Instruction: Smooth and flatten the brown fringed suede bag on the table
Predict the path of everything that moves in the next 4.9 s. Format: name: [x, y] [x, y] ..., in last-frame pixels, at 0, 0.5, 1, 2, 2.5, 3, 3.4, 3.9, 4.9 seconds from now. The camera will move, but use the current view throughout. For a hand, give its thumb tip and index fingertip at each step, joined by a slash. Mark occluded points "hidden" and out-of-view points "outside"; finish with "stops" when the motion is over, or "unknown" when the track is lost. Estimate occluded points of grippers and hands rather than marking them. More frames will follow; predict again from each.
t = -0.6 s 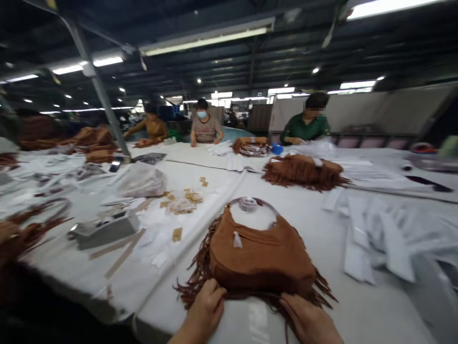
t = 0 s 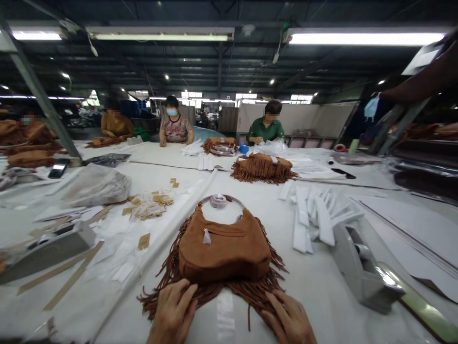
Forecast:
left hand: [192, 296]/[198, 281] [223, 262]/[223, 263] unknown
right hand: [267, 306]/[265, 289] [249, 257]/[246, 248] [262, 235]/[258, 245] [257, 243]/[266, 250] [261, 244]/[267, 249] [272, 241]/[271, 251] [263, 238]/[262, 244] [255, 229]/[260, 234] [261, 238]/[262, 244]

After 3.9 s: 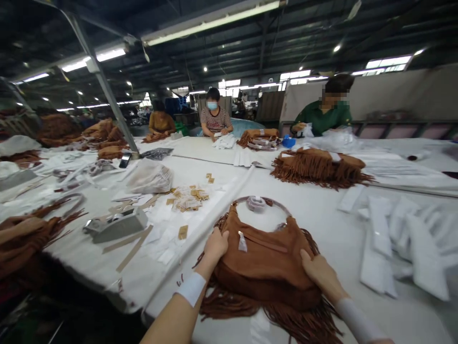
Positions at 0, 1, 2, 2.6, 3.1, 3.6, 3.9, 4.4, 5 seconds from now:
left hand: [225, 231]/[220, 235] [224, 239]/[218, 242] [225, 237]/[219, 242] [225, 238]/[218, 244] [229, 232]/[226, 229] [268, 280]/[257, 275] [264, 263]/[256, 275] [262, 266]/[257, 267] [261, 256]/[257, 258]
right hand: [302, 249]/[307, 256] [310, 262]/[311, 269] [304, 255]/[310, 262] [305, 256]/[310, 263] [305, 253]/[309, 261] [301, 251]/[308, 247] [269, 275]/[268, 270] [265, 281]/[266, 267] [257, 299]/[262, 284]

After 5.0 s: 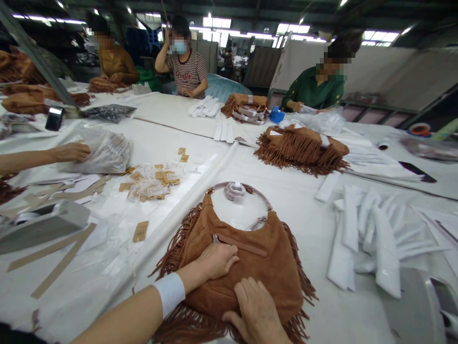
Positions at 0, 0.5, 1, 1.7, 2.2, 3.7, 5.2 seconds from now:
brown fringed suede bag: [239, 264] [237, 265] [236, 265] [237, 269] [236, 270] [237, 272] [234, 273]
left hand: [236, 258]/[231, 259] [238, 339]/[237, 281] [229, 321]/[230, 295] [227, 315]/[233, 307] [224, 307]/[230, 308] [222, 310]/[227, 307] [218, 306]/[211, 298]
right hand: [227, 310]/[234, 298] [261, 322]/[262, 294] [241, 321]/[253, 290] [252, 313]/[260, 295] [267, 317]/[272, 299] [259, 317]/[252, 317] [252, 317]/[263, 322]

